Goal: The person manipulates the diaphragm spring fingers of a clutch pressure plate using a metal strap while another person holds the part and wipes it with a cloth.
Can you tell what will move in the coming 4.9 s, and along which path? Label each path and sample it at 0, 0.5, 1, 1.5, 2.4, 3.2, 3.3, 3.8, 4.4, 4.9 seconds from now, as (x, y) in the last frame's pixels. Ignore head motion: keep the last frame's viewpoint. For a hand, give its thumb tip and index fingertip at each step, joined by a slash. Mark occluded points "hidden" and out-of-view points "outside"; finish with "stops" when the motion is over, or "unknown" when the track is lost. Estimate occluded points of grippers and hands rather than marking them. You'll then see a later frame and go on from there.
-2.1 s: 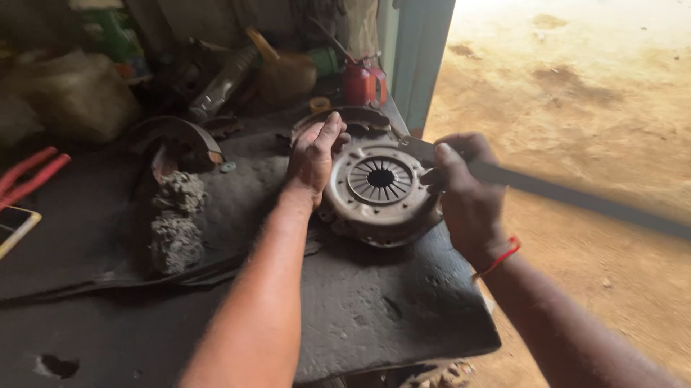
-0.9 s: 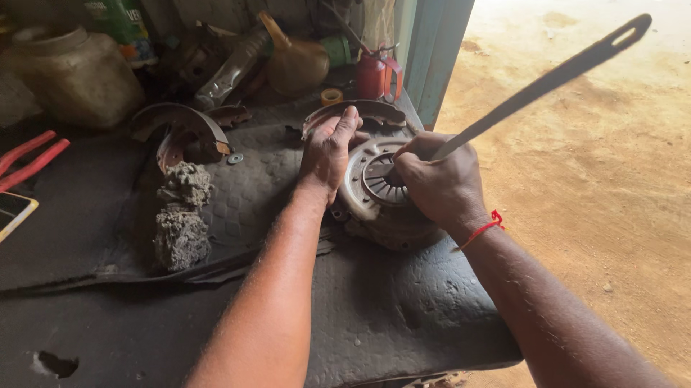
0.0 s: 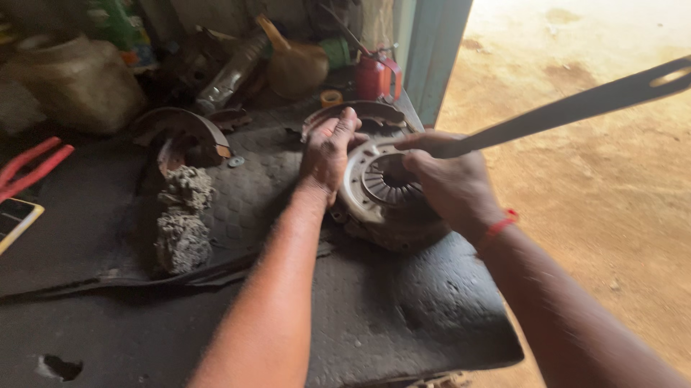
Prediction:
long flat metal blade: (545, 117) (544, 133) (564, 126) (556, 159) (524, 121) (554, 131) (559, 136) (566, 131) (534, 154) (538, 130)
right hand: (408, 164)/(390, 160) (405, 181)/(390, 169) (433, 178)/(417, 169) (431, 184)/(416, 174) (413, 174)/(394, 168) (427, 189)/(413, 178) (447, 180)/(432, 172) (446, 177)/(433, 169) (409, 184)/(393, 179) (408, 158)/(398, 152)

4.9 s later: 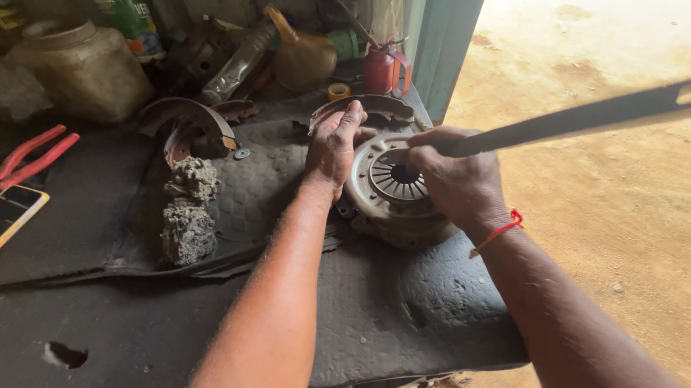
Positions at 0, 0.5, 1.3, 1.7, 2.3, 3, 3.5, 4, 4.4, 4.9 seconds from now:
long flat metal blade: (551, 126) (527, 165) (574, 142) (607, 160) (600, 172) (579, 184) (552, 121) (555, 128) (561, 132) (553, 160)
right hand: (417, 154)/(406, 147) (399, 173)/(397, 168) (431, 169)/(417, 157) (466, 169)/(455, 162) (465, 175)/(452, 173) (452, 181)/(440, 170) (430, 167)/(424, 159) (437, 166)/(431, 157) (433, 172)/(428, 162) (438, 167)/(435, 155)

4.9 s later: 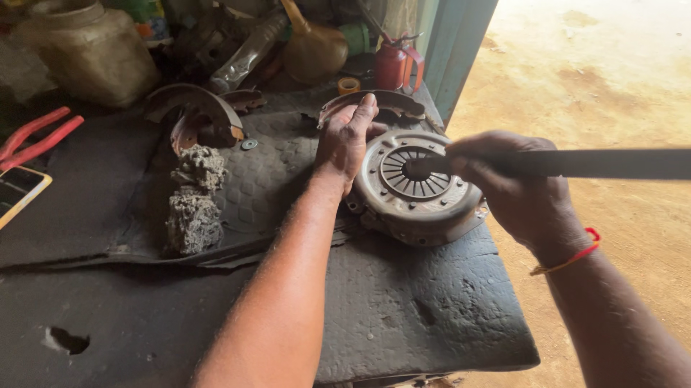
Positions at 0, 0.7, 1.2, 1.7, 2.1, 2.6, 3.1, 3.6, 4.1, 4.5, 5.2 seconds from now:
long flat metal blade: (572, 164) (573, 176) (562, 113) (579, 143) (557, 117) (565, 133) (574, 168) (551, 120) (555, 96) (546, 111) (577, 84)
left hand: (369, 96)/(383, 107) (369, 98)/(381, 111) (369, 98)/(382, 113) (371, 96)/(384, 108) (368, 95)/(383, 111) (369, 94)/(383, 112) (368, 93)/(382, 114) (370, 93)/(386, 117) (375, 95)/(389, 116) (368, 92)/(381, 113) (370, 95)/(383, 122)
right hand: (453, 166)/(449, 153) (451, 172)/(446, 163) (424, 159)/(418, 159) (432, 147)/(424, 133) (425, 159)/(417, 150) (441, 148)/(431, 139) (431, 140)/(435, 127) (417, 166)/(415, 160) (412, 156)/(414, 153) (408, 153)/(410, 149) (429, 125)/(429, 127)

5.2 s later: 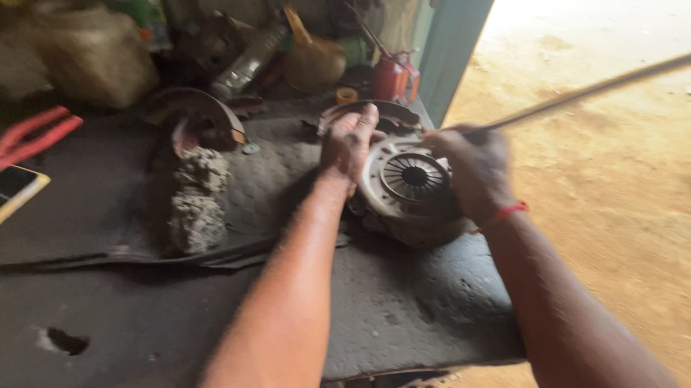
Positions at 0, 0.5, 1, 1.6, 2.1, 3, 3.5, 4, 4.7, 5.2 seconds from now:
long flat metal blade: (561, 101) (553, 119) (548, 143) (542, 156) (554, 163) (556, 172) (564, 196) (569, 201) (522, 256) (591, 158)
left hand: (371, 106)/(382, 132) (372, 109)/(382, 133) (371, 106)/(383, 129) (371, 108)/(384, 125) (372, 108)/(383, 128) (374, 109)/(385, 128) (369, 105)/(379, 121) (373, 108)/(382, 126) (368, 100)/(377, 116) (376, 109)/(377, 134)
right hand: (428, 135)/(427, 137) (424, 156)/(429, 156) (415, 174)/(413, 168) (409, 183)/(406, 172) (418, 189)/(410, 180) (418, 194)/(415, 185) (424, 192)/(428, 189) (432, 166)/(422, 162) (414, 194)/(415, 183) (471, 132)/(450, 130)

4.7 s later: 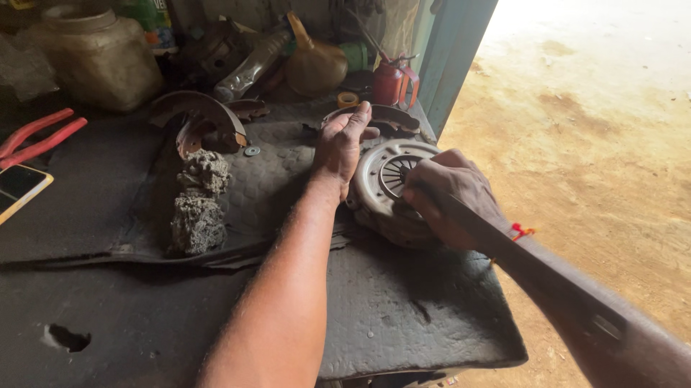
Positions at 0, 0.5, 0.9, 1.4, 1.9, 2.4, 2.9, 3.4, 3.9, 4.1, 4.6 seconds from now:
long flat metal blade: (518, 259) (587, 161) (545, 151) (506, 100) (522, 119) (533, 117) (540, 138) (533, 151) (542, 151) (541, 152) (548, 168)
left hand: (365, 102)/(375, 118) (373, 111)/(376, 136) (373, 109)/(377, 131) (372, 113)/(378, 137) (371, 109)/(375, 134) (372, 107)/(378, 129) (370, 107)/(377, 128) (372, 111)/(376, 135) stops
right hand: (410, 196)/(412, 185) (467, 135)/(447, 132) (416, 170)/(408, 169) (400, 157)/(400, 156) (400, 156)/(394, 153) (407, 164)/(399, 164) (410, 170)/(402, 168) (411, 170)/(402, 169) (418, 172)/(408, 171) (404, 174)/(400, 172) (424, 175)/(418, 168)

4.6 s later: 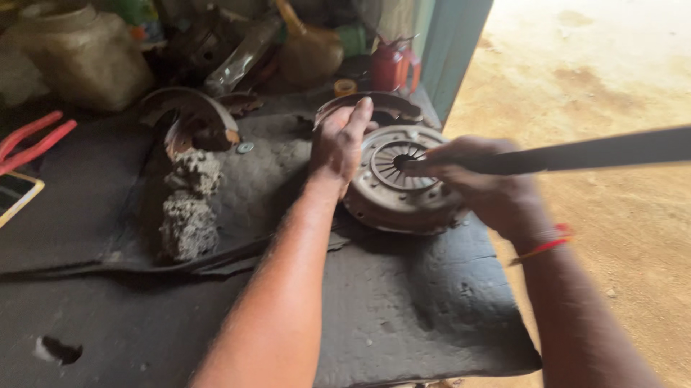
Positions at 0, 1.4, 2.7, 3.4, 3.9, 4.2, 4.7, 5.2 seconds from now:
long flat metal blade: (567, 156) (584, 108) (566, 111) (556, 147) (614, 207) (609, 181) (599, 133) (592, 157)
right hand: (428, 167)/(421, 160) (446, 160)/(443, 150) (429, 151)/(425, 145) (428, 164)/(428, 158) (488, 177)/(479, 171) (482, 172)/(470, 168) (478, 166)/(465, 167) (466, 178)/(452, 179)

